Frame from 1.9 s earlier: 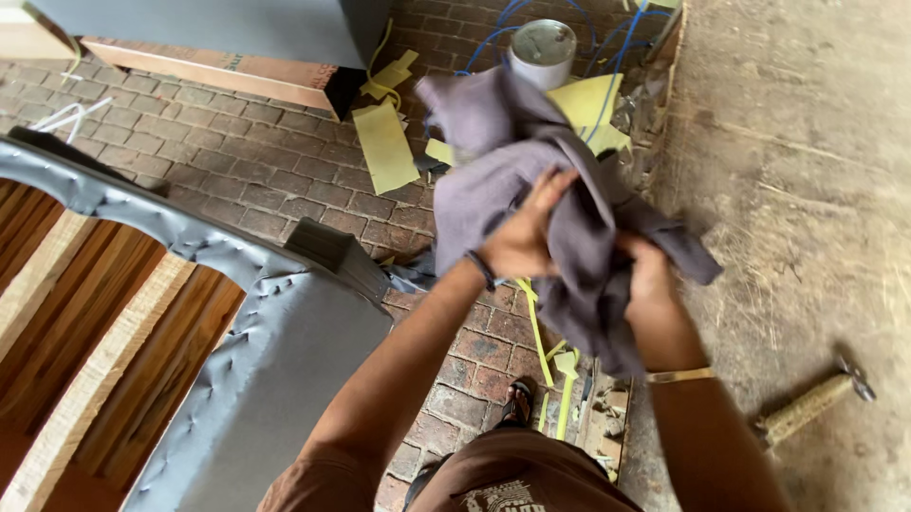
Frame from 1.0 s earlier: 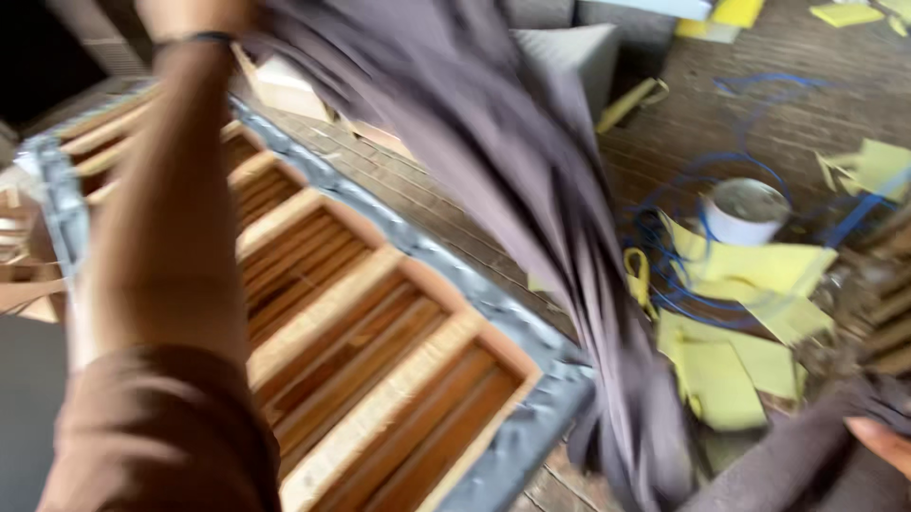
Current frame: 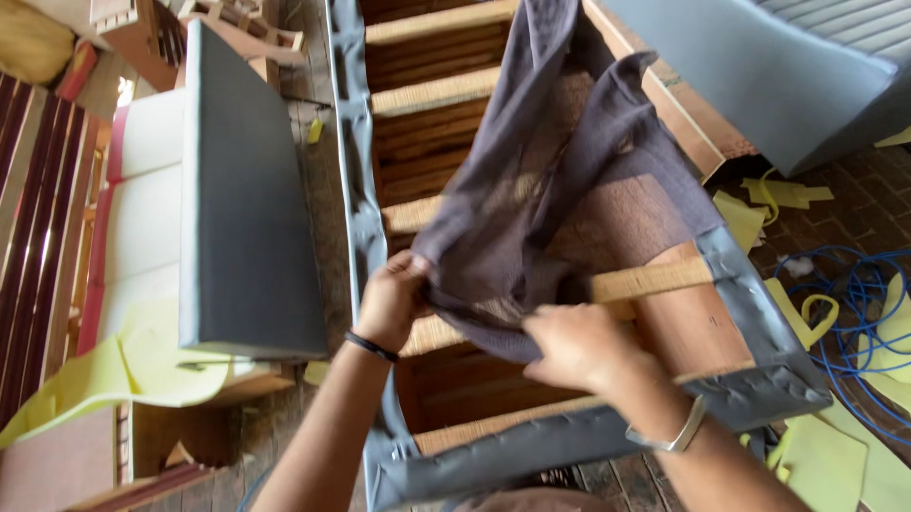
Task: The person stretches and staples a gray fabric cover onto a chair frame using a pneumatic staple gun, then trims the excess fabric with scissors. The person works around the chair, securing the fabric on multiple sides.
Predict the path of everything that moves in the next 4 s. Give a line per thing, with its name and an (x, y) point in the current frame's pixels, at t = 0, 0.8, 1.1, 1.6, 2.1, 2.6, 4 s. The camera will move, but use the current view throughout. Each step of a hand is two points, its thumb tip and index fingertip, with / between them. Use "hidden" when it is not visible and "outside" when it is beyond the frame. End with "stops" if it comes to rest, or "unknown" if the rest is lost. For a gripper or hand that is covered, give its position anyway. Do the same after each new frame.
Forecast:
gray-purple fabric cover: (548, 192) (575, 248) (559, 271) (603, 288) (580, 269) (549, 247) (521, 309)
left hand: (422, 260)/(435, 261) (413, 366)/(433, 353) (377, 383)/(398, 360) (401, 386)/(409, 385) (422, 406)/(416, 402) (440, 415)/(432, 400) (412, 408)/(426, 382)
right hand: (534, 370)/(540, 347) (549, 412)/(504, 415) (702, 270)/(646, 247) (786, 349)/(783, 342) (628, 379)/(621, 380) (455, 216)/(458, 214) (455, 452)/(452, 448)

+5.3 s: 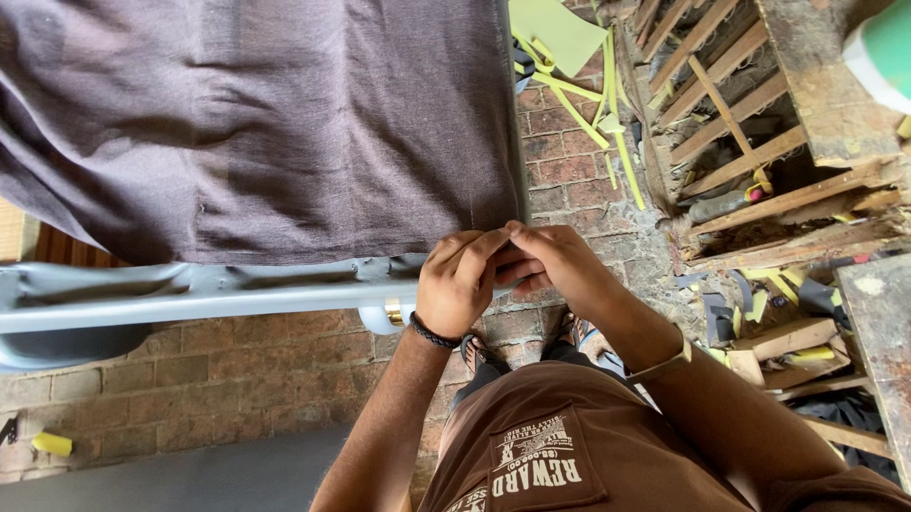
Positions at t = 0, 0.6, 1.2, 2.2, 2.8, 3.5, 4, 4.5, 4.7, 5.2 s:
gray-purple fabric cover: (278, 121) (275, 111) (483, 72) (400, 191) (326, 198) (339, 182) (339, 143) (387, 97) stops
blue pneumatic staple gun: hidden hidden outside outside (618, 284) (616, 261) (712, 193) (701, 100) (683, 40) outside
left hand: (490, 248)/(498, 231) (479, 252)/(496, 244) (493, 247)/(515, 241) (492, 296)/(510, 282) (512, 278)/(528, 260) (517, 282)/(531, 258) (515, 278)/(526, 258) (533, 219)/(498, 196) (518, 213)/(482, 201) (523, 176)/(476, 172)
right hand: (516, 232)/(496, 247) (522, 247)/(529, 266) (734, 327)/(727, 335) (871, 309)/(882, 315) (609, 281)/(626, 269) (629, 286)/(644, 273) (678, 226)/(689, 227) (655, 154)/(655, 154) (627, 111)/(627, 111) outside

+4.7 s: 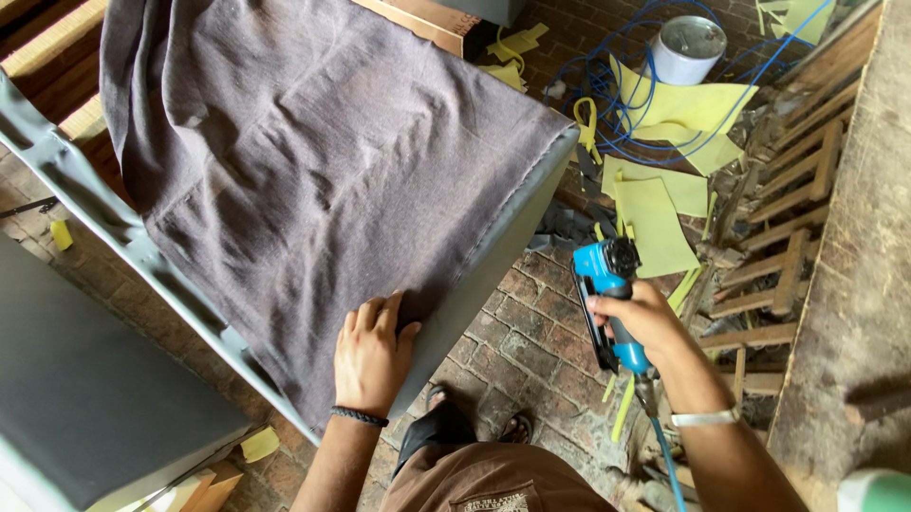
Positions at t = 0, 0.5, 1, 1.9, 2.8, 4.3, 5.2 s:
gray-purple fabric cover: (320, 171) (320, 171) (320, 171) (430, 176) (438, 152) (455, 176) (455, 176)
blue pneumatic staple gun: (609, 292) (579, 95) (595, 88) (622, 79) (620, 70) (674, 90) (693, 74)
left hand: (416, 322)/(397, 291) (441, 296)/(408, 266) (424, 287)/(404, 266) (549, 155)/(496, 138) (520, 180)/(508, 151) (534, 238)/(496, 194) (625, 184)/(569, 141)
right hand: (590, 303)/(594, 303) (567, 145)/(570, 125) (567, 139)/(554, 101) (568, 126)/(568, 101) (563, 124)/(564, 104) (635, 157)/(652, 146) (633, 133)/(585, 141)

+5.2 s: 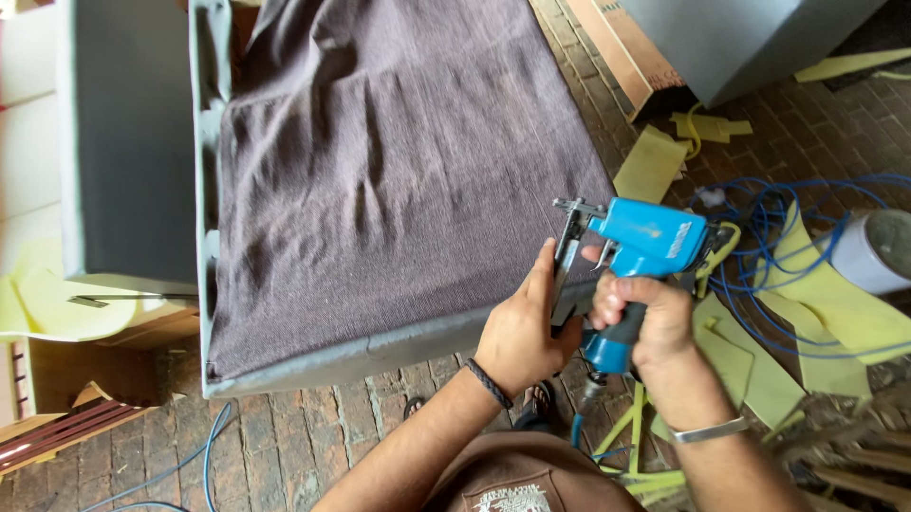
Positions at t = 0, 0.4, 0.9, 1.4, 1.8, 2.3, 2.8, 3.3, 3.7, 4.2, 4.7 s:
blue pneumatic staple gun: (629, 263) (644, 275) (671, 283) (637, 301) (663, 283) (648, 285) (563, 300) (460, 342) (391, 372) (284, 410) (197, 437)
left hand: (572, 322)/(545, 244) (577, 351)/(553, 290) (520, 356)/(532, 337) (555, 301)/(578, 325) (554, 280)/(566, 296) (482, 326)/(479, 265) (470, 338)/(461, 272) (395, 383)/(360, 324) (339, 428)/(291, 379) (195, 490)/(162, 474) (118, 502)/(103, 485)
right hand: (626, 282)/(593, 257) (659, 289)/(625, 262) (687, 305)/(661, 285) (643, 322)/(612, 297) (653, 310)/(622, 261) (641, 323)/(637, 315) (565, 348)/(564, 336) (470, 390)/(470, 376) (400, 421)/(406, 402) (292, 461)/(304, 439) (203, 490)/(220, 467)

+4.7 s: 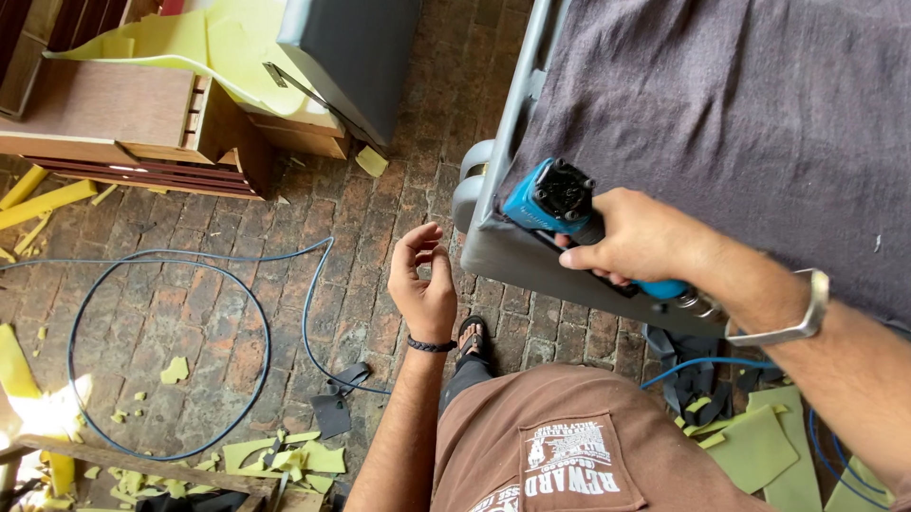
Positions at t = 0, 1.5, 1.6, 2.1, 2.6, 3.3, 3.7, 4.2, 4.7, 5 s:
blue pneumatic staple gun: (562, 213) (711, 220) (697, 225) (801, 283) (803, 284) (811, 287) (812, 292) (823, 296) (790, 315) (735, 339)
left hand: (436, 248)/(433, 227) (480, 209)/(473, 161) (474, 209)/(463, 163) (668, 247)/(662, 227) (727, 231)/(722, 240) (402, 339)/(392, 335) (486, 269)/(470, 265) (710, 265)/(704, 269) (538, 249)/(527, 250) (414, 274)/(412, 268)
right hand: (560, 263)/(568, 251) (674, 261)/(696, 266) (672, 263)/(691, 262) (772, 313)/(783, 317) (783, 316)/(765, 282) (791, 319)/(771, 285) (784, 323)/(766, 289) (788, 326)/(771, 291) (750, 342)/(740, 307) (688, 359)/(689, 327)

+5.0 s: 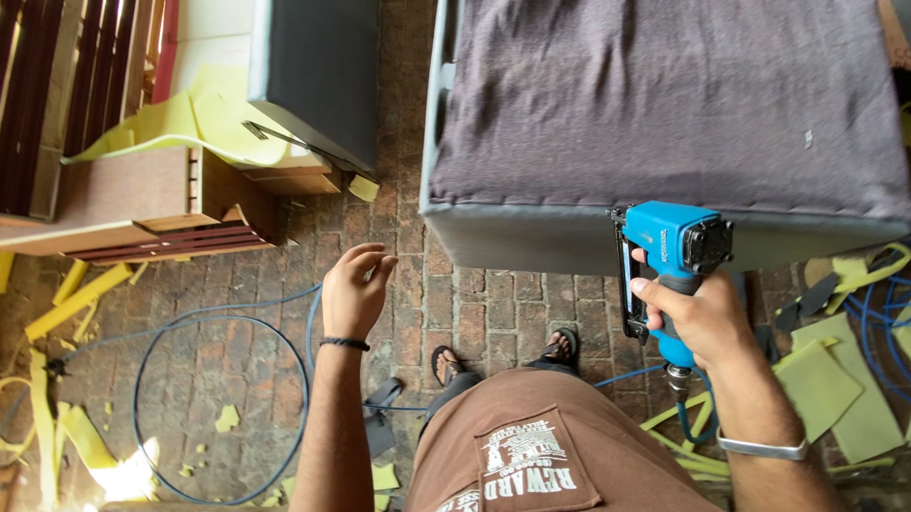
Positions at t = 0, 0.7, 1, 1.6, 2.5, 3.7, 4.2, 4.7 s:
gray-purple fabric cover: (669, 100) (669, 100) (669, 100) (669, 100) (669, 100) outside outside outside
blue pneumatic staple gun: (669, 259) (438, 240) (400, 183) (427, 124) outside outside outside outside
left hand: (388, 256)/(386, 252) (268, 243)/(261, 243) (273, 211)/(255, 220) (285, 167)/(283, 172) outside outside outside outside
right hand: (632, 284)/(631, 258) (421, 274)/(439, 273) (387, 220)/(403, 224) (411, 151)/(426, 160) outside outside outside outside

